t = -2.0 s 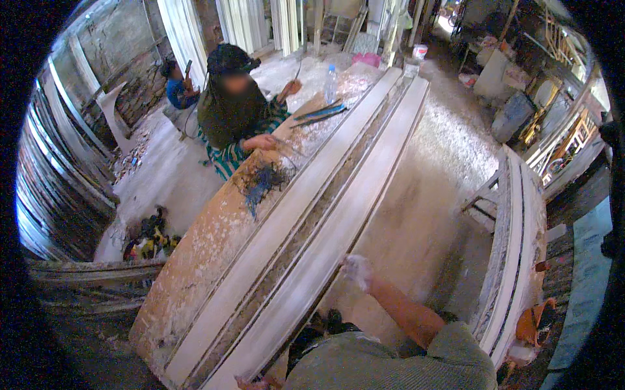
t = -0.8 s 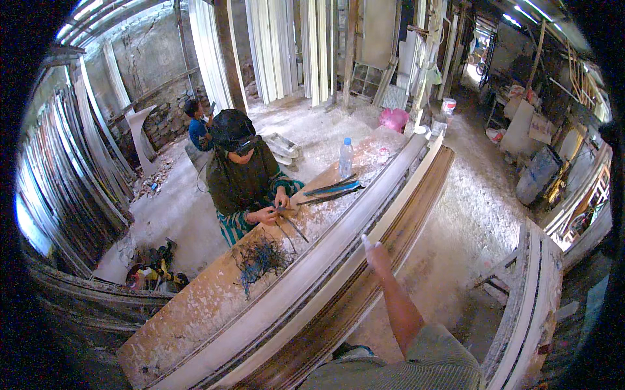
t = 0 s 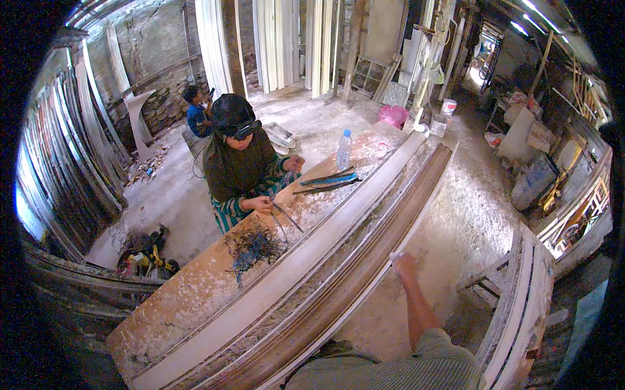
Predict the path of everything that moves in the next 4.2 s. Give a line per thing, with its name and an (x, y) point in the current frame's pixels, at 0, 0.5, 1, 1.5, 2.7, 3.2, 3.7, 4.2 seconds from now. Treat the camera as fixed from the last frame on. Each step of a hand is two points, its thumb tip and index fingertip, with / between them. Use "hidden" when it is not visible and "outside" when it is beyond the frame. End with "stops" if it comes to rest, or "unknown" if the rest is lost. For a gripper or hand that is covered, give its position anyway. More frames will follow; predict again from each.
long white plaster cornice: (376, 280) (349, 287) (270, 358) (359, 299) stops
long white plaster cornice: (317, 244) (317, 244) (317, 244) (242, 322) (257, 299) (279, 265) (303, 255) (318, 271)
left hand: (226, 342)/(216, 342) (207, 356)/(194, 360) outside (147, 388)/(146, 389) (141, 389)/outside (168, 346)/(169, 351) (170, 359)/(172, 362) (174, 381)/(174, 384)
right hand: (391, 255)/(400, 257) (364, 247)/(371, 248) (347, 253)/(352, 247) (265, 326)/(265, 316) (243, 316)/(242, 318) (217, 310)/(219, 318) (340, 214)/(344, 222) (349, 234)/(354, 237)

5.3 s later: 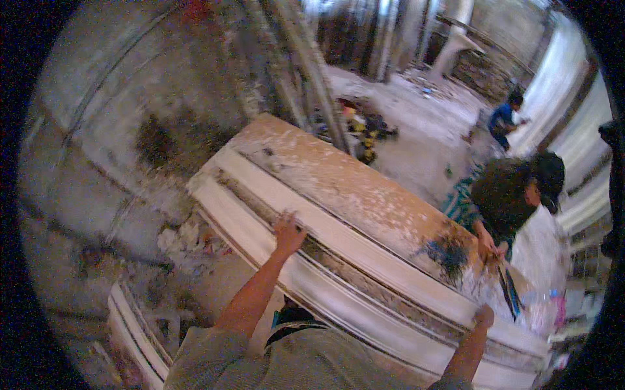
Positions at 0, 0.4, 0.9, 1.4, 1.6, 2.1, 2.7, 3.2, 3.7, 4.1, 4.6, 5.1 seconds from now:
long white plaster cornice: (415, 285) (407, 278) (429, 293) stops
small metal scraper: (269, 152) (269, 152) (269, 152) (269, 152) (249, 136) (236, 135) (293, 195) (231, 152) (365, 232) (378, 250) (376, 241) (322, 214)
left hand: (305, 231)/(293, 212) (294, 237)/(276, 218) (232, 219)/(220, 207) (225, 213)/(213, 199) (223, 212)/(213, 199) (224, 214)/(215, 201) (234, 205)/(229, 184) (246, 202)/(247, 185) (256, 195)/(252, 179) (318, 210)/(317, 204) (321, 214)/(322, 213) (322, 214)/(323, 211)
right hand: (478, 315)/(481, 314) (454, 289)/(457, 292) (296, 187)/(299, 181) (272, 151)/(275, 142) (261, 145)/(267, 141) (250, 149)/(255, 144) (295, 211)/(299, 206) (235, 176)/(239, 174) (362, 251)/(367, 251) (371, 270)/(376, 270) (374, 270)/(382, 258) (331, 243)/(334, 236)

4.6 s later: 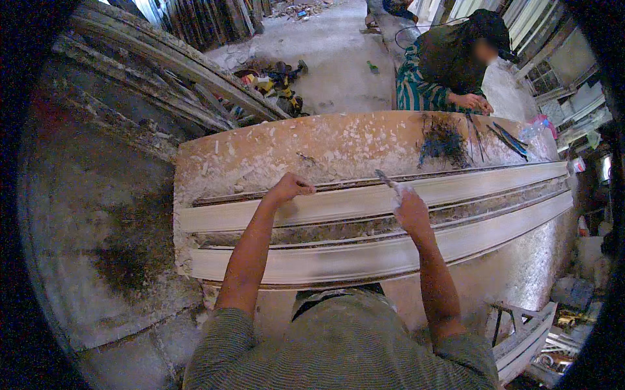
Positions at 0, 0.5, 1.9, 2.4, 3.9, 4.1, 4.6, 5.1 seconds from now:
small metal scraper: (386, 179) (328, 195) (428, 176) (439, 172) (507, 162) (501, 161) (529, 156) (558, 174)
left hand: (314, 192)/(313, 190) (314, 191)/(313, 188) (295, 204)/(285, 191) (420, 179)/(414, 174) (431, 212)/(418, 203) (468, 225)/(463, 216) (471, 295)/(466, 294) (543, 213)/(540, 210)
right hand: (400, 204)/(397, 189) (348, 212)/(345, 203) (446, 193)/(445, 192) (468, 191)/(469, 182) (533, 173)/(531, 173) (531, 174)/(530, 172) (551, 166)/(551, 165) (569, 173)/(567, 172)

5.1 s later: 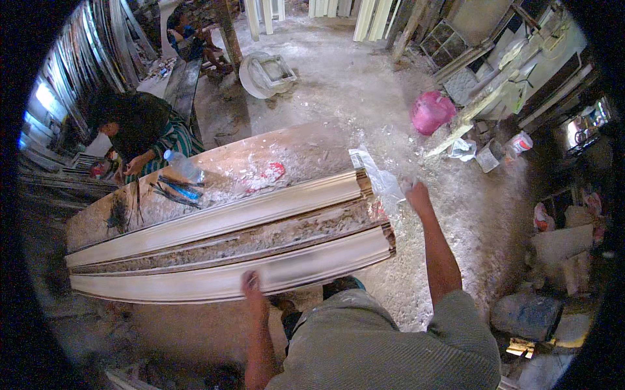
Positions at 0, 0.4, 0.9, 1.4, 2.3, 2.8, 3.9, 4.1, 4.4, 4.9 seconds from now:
small metal scraper: (414, 181) (358, 219) (361, 212) (384, 204) (253, 219) (171, 230) (95, 259) (89, 259) (80, 261) (78, 267)
left hand: (258, 279)/(254, 273) (357, 195)/(361, 184) (351, 197)/(352, 186) (353, 218)/(347, 199) (319, 367)/(320, 367) (233, 361)/(233, 360) (155, 349)/(159, 349) (138, 347)/(142, 346) (135, 347)/(139, 347) (107, 328)/(110, 327)
right hand: (402, 185)/(403, 182) (366, 243)/(365, 230) (360, 228)/(363, 215) (385, 214)/(384, 208) (267, 218)/(267, 212) (181, 232)/(179, 225) (97, 261)/(99, 257) (92, 262)/(92, 256) (83, 262)/(82, 259) (79, 266)/(78, 262)

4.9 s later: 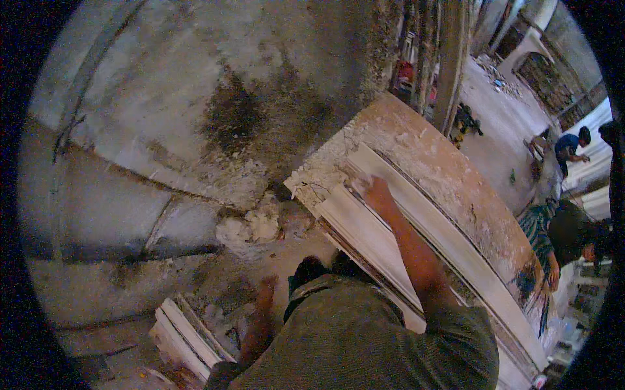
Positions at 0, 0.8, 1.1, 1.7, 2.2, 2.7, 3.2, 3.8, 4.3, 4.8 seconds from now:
small metal scraper: (355, 179) (311, 163) (347, 204) (360, 207) (423, 264) (477, 317) (505, 351) (519, 363) (524, 375) (523, 383)
left hand: (271, 277)/(273, 276) (316, 188)/(318, 189) (324, 202)/(330, 193) (345, 203)/(354, 198) (409, 259)/(415, 255) (471, 314)/(475, 311) (502, 350)/(505, 346) (515, 365)/(518, 361) (521, 377)/(522, 374) (525, 386)/(525, 383)
right hand: (365, 188)/(366, 178) (319, 205)/(328, 187) (367, 270)/(379, 261) (366, 330)/(374, 328) (372, 360)/(376, 358) (367, 368)/(369, 368) outside outside/(504, 389) (522, 377)/(517, 375) (523, 380)/(521, 378)

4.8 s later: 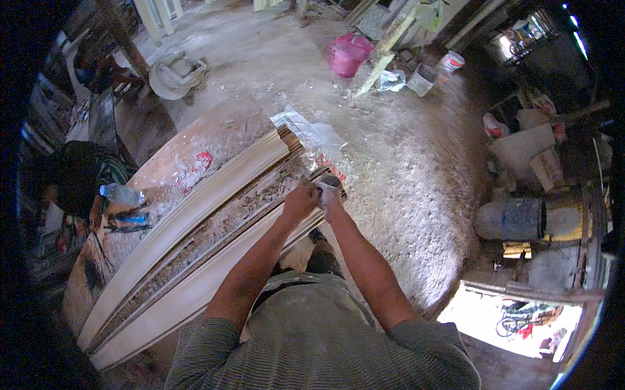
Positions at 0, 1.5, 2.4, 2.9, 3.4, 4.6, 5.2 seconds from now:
small metal scraper: (318, 187) (345, 202) (342, 194) (325, 196) (237, 260) (123, 349) (108, 360)
left hand: (317, 192)/(314, 188) (332, 184)/(321, 170) (261, 274)/(252, 273) (239, 311)/(234, 312) (228, 335)/(225, 335) (177, 384)/(177, 382) (140, 388)/(139, 386)
right hand: (318, 180)/(315, 182) (352, 209)/(345, 200) (345, 195)/(340, 193) (334, 193)/(326, 185) (252, 255)/(240, 252) (127, 348)/(123, 344) (112, 360)/(108, 357)

